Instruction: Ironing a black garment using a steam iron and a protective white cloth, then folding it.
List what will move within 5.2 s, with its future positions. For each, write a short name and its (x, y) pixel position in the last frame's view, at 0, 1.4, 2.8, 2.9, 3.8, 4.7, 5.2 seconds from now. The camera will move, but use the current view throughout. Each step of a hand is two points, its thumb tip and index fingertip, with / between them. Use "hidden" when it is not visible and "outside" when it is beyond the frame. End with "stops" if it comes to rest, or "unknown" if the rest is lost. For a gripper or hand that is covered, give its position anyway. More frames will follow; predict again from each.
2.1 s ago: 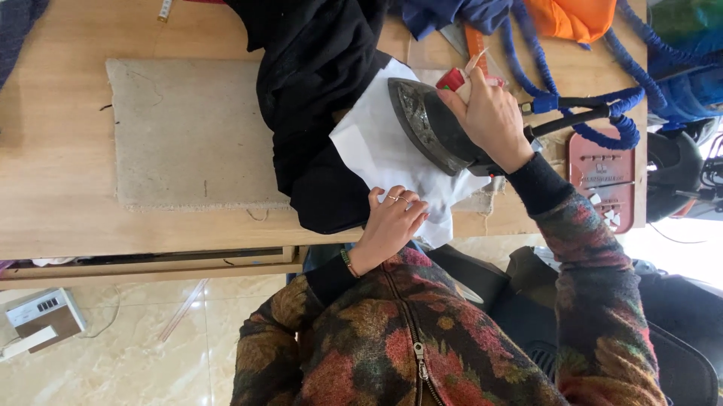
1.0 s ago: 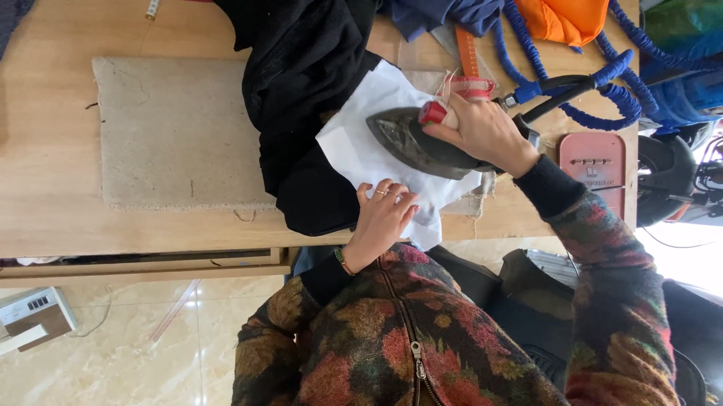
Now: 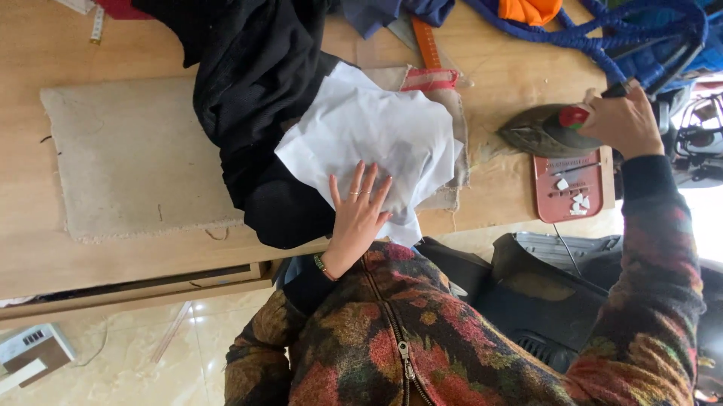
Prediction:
white pressing cloth: (373, 141) (478, 47) (478, 47) (478, 47) (478, 47) (478, 47) (479, 37)
black garment: (258, 107) (279, 121) (271, 119) (270, 119) (279, 121) (279, 115) (266, 107)
left hand: (391, 214)/(390, 176) (355, 197)/(345, 177) (266, 156)/(244, 101) (257, 166)/(252, 133) (303, 163)/(303, 144) (375, 202)/(373, 163) (385, 161)/(388, 145)
right hand: (586, 112)/(589, 97) (411, 145)/(399, 148) (357, 149)/(378, 118) (357, 149)/(370, 113) (400, 195)/(404, 185) (450, 108)/(460, 93) (479, 77)/(476, 74)

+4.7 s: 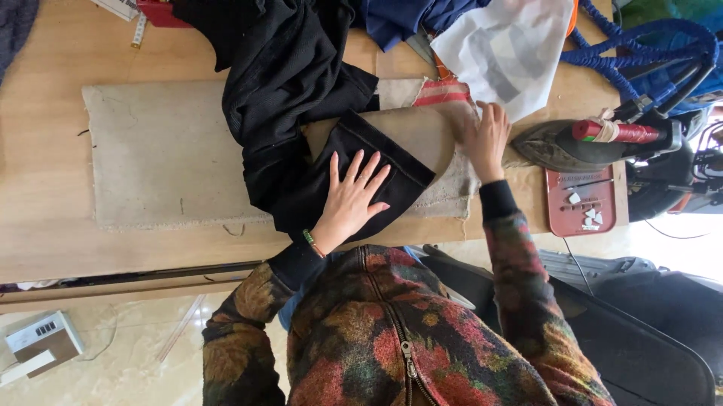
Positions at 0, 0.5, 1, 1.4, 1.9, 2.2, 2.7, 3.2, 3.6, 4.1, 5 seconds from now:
steam iron with red handle: (576, 143) (576, 143) (576, 143) (576, 143) (576, 143) (575, 143) (453, 167) (397, 144) (399, 146) (394, 140) (390, 136)
white pressing cloth: (505, 51) (498, 50) (461, 127) (451, 122) (407, 145) (404, 145) (384, 148) (369, 179) stops
black garment: (303, 118) (287, 108) stops
left hand: (389, 206)/(390, 168) (402, 165)/(406, 150) (449, 125)/(450, 136) (426, 89)/(409, 83) (397, 166)/(398, 138) (393, 188)/(390, 144) (365, 165)/(352, 136) (356, 150)/(343, 132) (347, 143)/(335, 129) (316, 156)/(305, 145) (295, 162)/(283, 153)
right hand: (466, 120)/(477, 106) (496, 90)/(493, 87) (459, 140)/(462, 133) (463, 178)/(468, 164) (564, 154)/(599, 105) (580, 147)/(598, 130) (456, 141)/(472, 114) (386, 123)/(411, 108) (387, 126)/(415, 108) (384, 118)/(413, 99) (379, 105)/(407, 95)

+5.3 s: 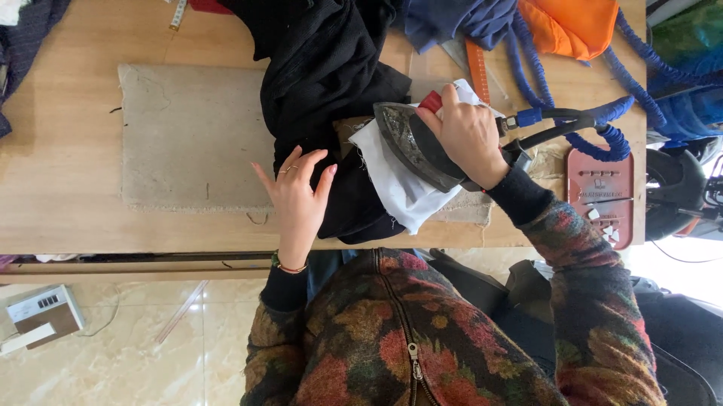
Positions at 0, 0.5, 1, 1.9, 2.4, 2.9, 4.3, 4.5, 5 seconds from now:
steam iron with red handle: (429, 142) (445, 153) (482, 170) (598, 156) stops
white pressing cloth: (402, 178) (402, 178) (402, 178) (436, 149) (468, 146) (553, 74) (534, 76) stops
black garment: (320, 101) (320, 101) (320, 101) (320, 101) (320, 101) (334, 115) (312, 125) (313, 123) (319, 121)
left hand: (337, 165)/(324, 155) (356, 169)/(344, 158) (376, 170)/(361, 150) (361, 150)/(357, 151) (461, 236)/(454, 229) (403, 227)/(415, 198) (369, 186)/(370, 170) (365, 180)/(367, 171) (377, 183)/(377, 182)
right hand: (419, 113)/(446, 103) (430, 129)/(460, 114) (477, 158)/(494, 138) (594, 156)/(617, 128) (488, 158)/(493, 145) (490, 122)/(491, 108) (355, 199)/(383, 170) (377, 191)/(394, 169) (392, 189)/(401, 162)

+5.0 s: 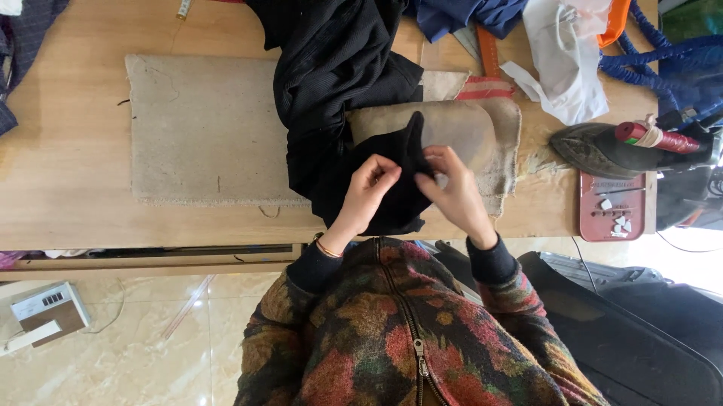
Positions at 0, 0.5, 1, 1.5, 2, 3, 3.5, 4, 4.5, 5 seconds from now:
white pressing cloth: (564, 59) (564, 59) (564, 59) (564, 59) (564, 59) (564, 59) (555, 64) (531, 108) (492, 148) (509, 162)
black garment: (339, 107) (345, 108) (339, 106) (307, 91) (349, 98) (354, 90) (351, 91) (341, 87) stops
left hand: (397, 170)/(397, 169) (373, 166)/(363, 158) (332, 190)/(304, 135) (235, 72)/(212, 60) (412, 162)/(410, 163) (450, 189)/(452, 142) (453, 151)/(446, 107) (461, 79)/(467, 87) (427, 124)/(424, 111) (467, 166)/(465, 170)
right hand: (414, 176)/(423, 149) (469, 154)/(470, 143) (437, 176)/(449, 146) (387, 52)/(383, 36) (479, 96)/(471, 85) (536, 100)/(559, 82) (564, 68)/(557, 73) (500, 148)/(512, 118) (553, 142)/(560, 124) (495, 184)/(491, 168)

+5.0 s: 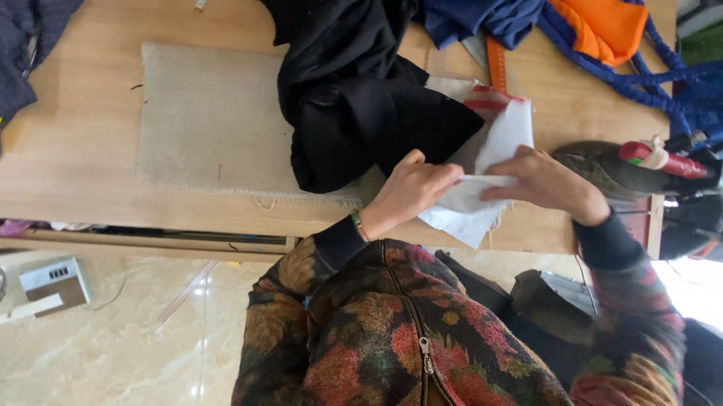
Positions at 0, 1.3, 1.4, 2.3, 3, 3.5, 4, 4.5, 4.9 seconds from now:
steam iron with red handle: (619, 168) (619, 168) (619, 168) (578, 180) (454, 166) (450, 160) (455, 164) (492, 177) (587, 175)
white pressing cloth: (486, 175) (485, 156) (469, 143) (442, 155) (416, 152) (415, 150) (413, 150) (427, 149) (444, 156)
left hand: (455, 177)/(453, 181) (402, 144)/(402, 144) (380, 139)/(387, 134) (426, 206)/(426, 164) (421, 203)/(419, 189) (419, 197)/(417, 193) (418, 194)/(416, 192) (432, 204)/(431, 195) (408, 222)/(433, 200)
right hand: (484, 197)/(482, 181) (537, 61)/(538, 66) (548, 56)/(550, 38) (582, 173)/(608, 150) (449, 157)/(483, 146) (448, 151)/(481, 139) (455, 155)/(484, 141) (492, 174)/(521, 150) (585, 161)/(613, 139)

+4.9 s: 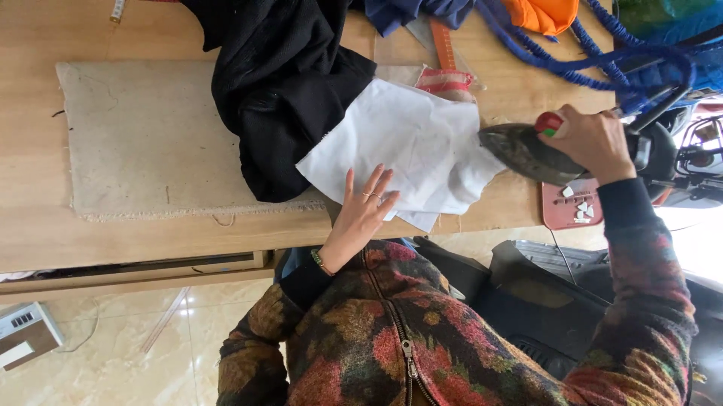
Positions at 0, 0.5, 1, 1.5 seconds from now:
steam iron with red handle: (542, 150) (562, 134) stops
white pressing cloth: (401, 150) (400, 150) (487, 80) (480, 40)
black garment: (282, 92) (282, 92) (282, 92) (299, 103)
left hand: (375, 220)/(396, 196) (398, 204)/(402, 198) (408, 203)/(421, 181) (366, 185)/(378, 172)
right hand: (539, 135)/(563, 111) (545, 134)/(573, 84) (574, 52)/(577, 24) (392, 176)/(383, 128)

